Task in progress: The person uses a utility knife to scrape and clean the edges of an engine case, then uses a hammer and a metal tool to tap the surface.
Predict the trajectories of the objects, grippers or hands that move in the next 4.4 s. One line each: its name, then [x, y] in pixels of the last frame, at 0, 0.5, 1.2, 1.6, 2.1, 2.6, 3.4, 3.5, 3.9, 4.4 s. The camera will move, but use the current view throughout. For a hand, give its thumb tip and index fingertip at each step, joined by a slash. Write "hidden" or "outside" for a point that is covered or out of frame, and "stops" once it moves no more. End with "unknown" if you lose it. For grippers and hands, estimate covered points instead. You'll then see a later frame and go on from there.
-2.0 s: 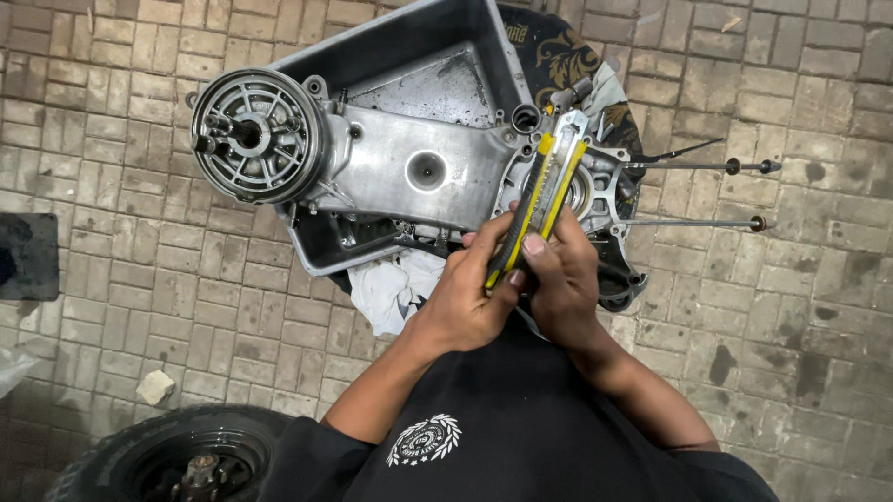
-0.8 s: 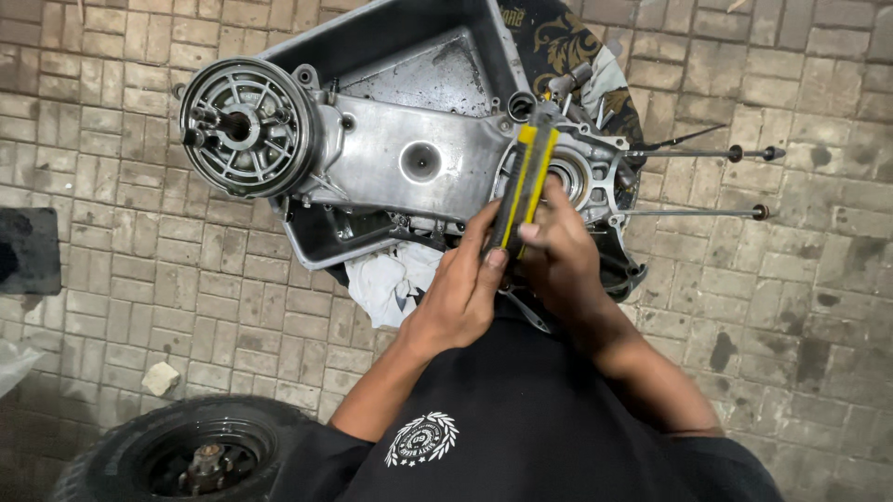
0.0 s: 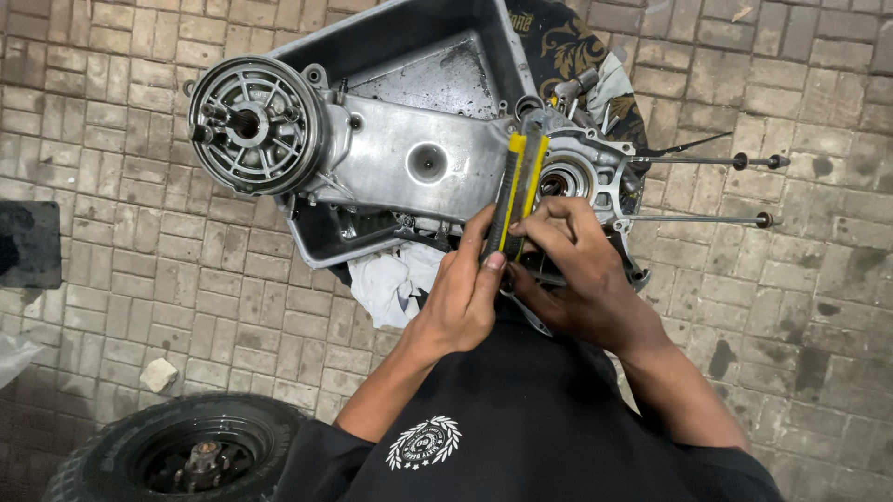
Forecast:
yellow and black utility knife: [519, 199] [492, 190] [501, 179] [505, 212] [519, 224] [519, 213] [521, 190] [522, 188] stops
left hand: [490, 258]/[503, 203] [480, 242]/[495, 205] [477, 208]/[513, 201] [489, 212]/[520, 219] [499, 218]/[530, 213] [499, 225]/[533, 213] [493, 192]/[529, 203] [497, 191]/[529, 207] [498, 185]/[533, 206] [500, 188]/[539, 211]
right hand: [509, 260]/[509, 225] [495, 252]/[497, 212] [496, 240]/[503, 194] [501, 263]/[506, 234] [502, 278]/[508, 253] [517, 264]/[515, 241] [513, 241]/[510, 224] [516, 241]/[515, 222] [502, 244]/[508, 223] [521, 234]/[533, 210]

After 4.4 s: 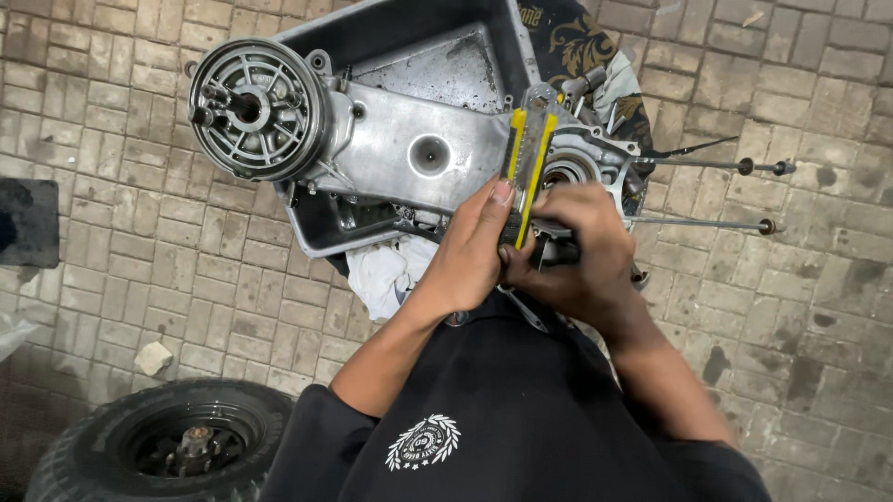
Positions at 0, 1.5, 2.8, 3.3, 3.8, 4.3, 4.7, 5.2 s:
yellow and black utility knife: [525, 177] [527, 194] [512, 181] [528, 188] [534, 191] [544, 201] [552, 195] [537, 186]
left hand: [505, 182]/[544, 208] [501, 218]/[545, 201] [492, 193]/[537, 198] [509, 206]/[532, 163] [506, 207]/[542, 179] [526, 237]/[539, 216] [524, 222]/[549, 201] [513, 212]/[545, 181]
right hand: [525, 230]/[538, 206] [525, 241]/[538, 195] [509, 257]/[533, 190] [517, 237]/[515, 177] [515, 244]/[534, 182] [521, 233]/[516, 185] [519, 265]/[535, 187] [535, 235]/[538, 185]

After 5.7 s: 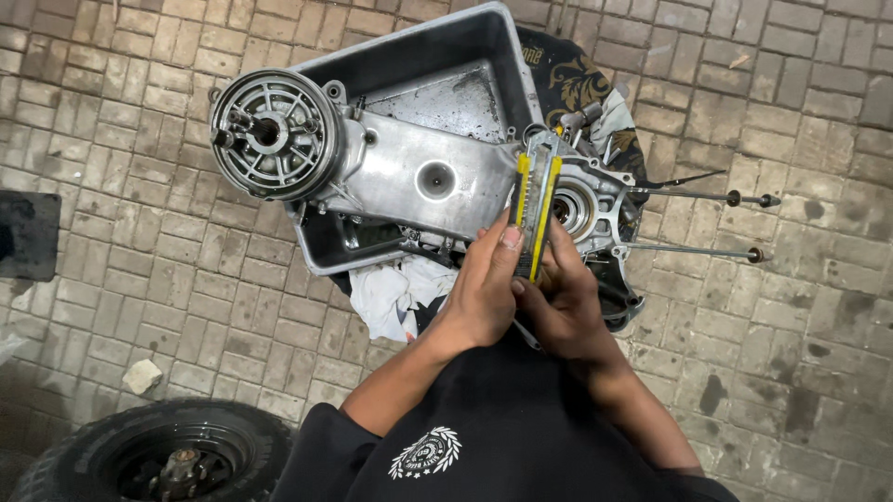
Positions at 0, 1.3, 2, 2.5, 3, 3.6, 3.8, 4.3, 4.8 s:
yellow and black utility knife: [533, 213] [521, 204] [540, 202] [514, 194] [523, 206] [541, 206] [536, 212] stops
left hand: [510, 224]/[534, 189] [500, 221]/[527, 187] [510, 220]/[523, 192] [503, 238]/[523, 211] [518, 289]/[517, 202] [518, 292]/[530, 203] [507, 284]/[523, 193] [518, 295]/[542, 206] [507, 297]/[532, 230]
right hand: [504, 281]/[531, 199] [513, 268]/[532, 209] [518, 249]/[518, 199] [537, 241]/[521, 187] [522, 263]/[526, 189] [526, 272]/[581, 175] [523, 279]/[575, 174] [515, 286]/[539, 216] [521, 299]/[516, 188]

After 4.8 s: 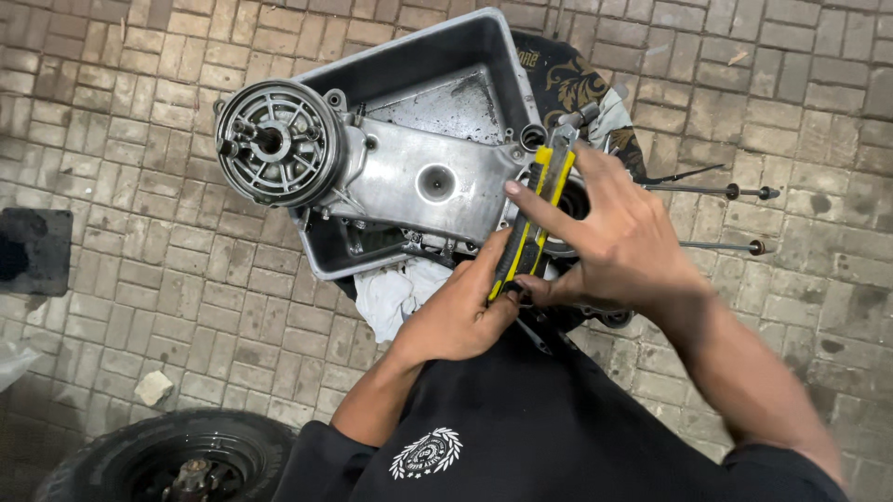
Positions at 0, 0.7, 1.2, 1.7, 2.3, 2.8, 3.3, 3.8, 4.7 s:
yellow and black utility knife: [536, 216] [536, 216] [524, 219] [518, 218] [518, 213] [502, 207] [502, 211] [500, 251] [598, 341]
left hand: [507, 295]/[530, 229] [514, 293]/[532, 237] [501, 295]/[512, 228] [505, 295]/[507, 231] [512, 272]/[522, 249] [501, 259]/[512, 230] [491, 267]/[516, 244] [498, 296]/[508, 283] [513, 385]/[519, 361]
right hand: [521, 297]/[512, 188] [521, 297]/[507, 186] [499, 295]/[527, 143] [492, 286]/[520, 146] [499, 294]/[505, 146] [494, 281]/[486, 140] [512, 259]/[479, 217] [634, 309]/[617, 259] [628, 342]/[614, 346]

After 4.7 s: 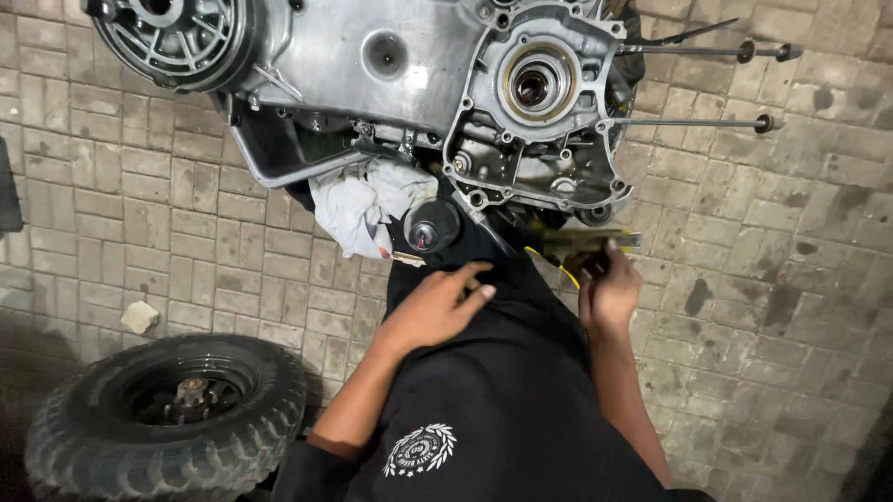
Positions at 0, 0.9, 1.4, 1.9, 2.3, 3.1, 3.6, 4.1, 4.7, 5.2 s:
wooden-handled wire brush: hidden hidden [510, 231] [487, 277] [302, 89] [280, 57] [274, 73] [277, 111] [255, 31] [270, 108]
left hand: [484, 289]/[492, 265] [267, 119]/[282, 110] [173, 77]/[197, 61] [74, 51]/[82, 34] outside outside outside outside outside outside
right hand: [611, 243]/[596, 248] [499, 220]/[508, 212] [526, 243]/[522, 234] [524, 333]/[574, 285] [276, 123]/[308, 118] [279, 107]/[287, 50] [267, 120]/[288, 70] [268, 153]/[287, 111] [251, 79]/[258, 22] [269, 154]/[277, 101]

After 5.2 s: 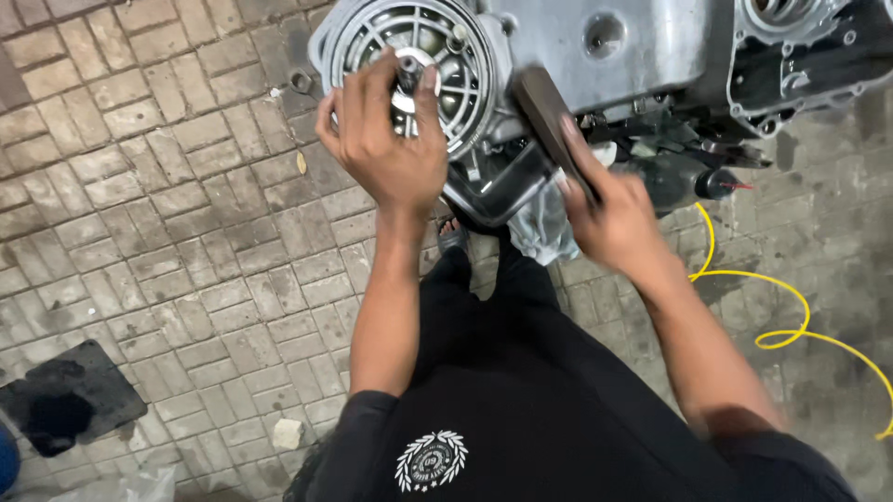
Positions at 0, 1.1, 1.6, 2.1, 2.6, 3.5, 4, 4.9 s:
wooden-handled wire brush: [557, 139] [523, 94] [520, 175] [520, 110] [519, 108] [510, 166] [504, 144] [525, 122]
left hand: [431, 74]/[403, 60] [434, 78]/[406, 62] [430, 88]/[409, 71] [430, 89]/[406, 61] [428, 78]/[401, 53] [429, 83]/[407, 53] [419, 87]/[395, 60] [421, 86]/[400, 66]
right hand: [565, 185]/[570, 127] [502, 157]/[539, 90] [502, 227]/[535, 166] [498, 141]/[541, 73] [508, 139]/[539, 72] [480, 211]/[526, 155] [481, 157]/[526, 104] [515, 136]/[545, 89]

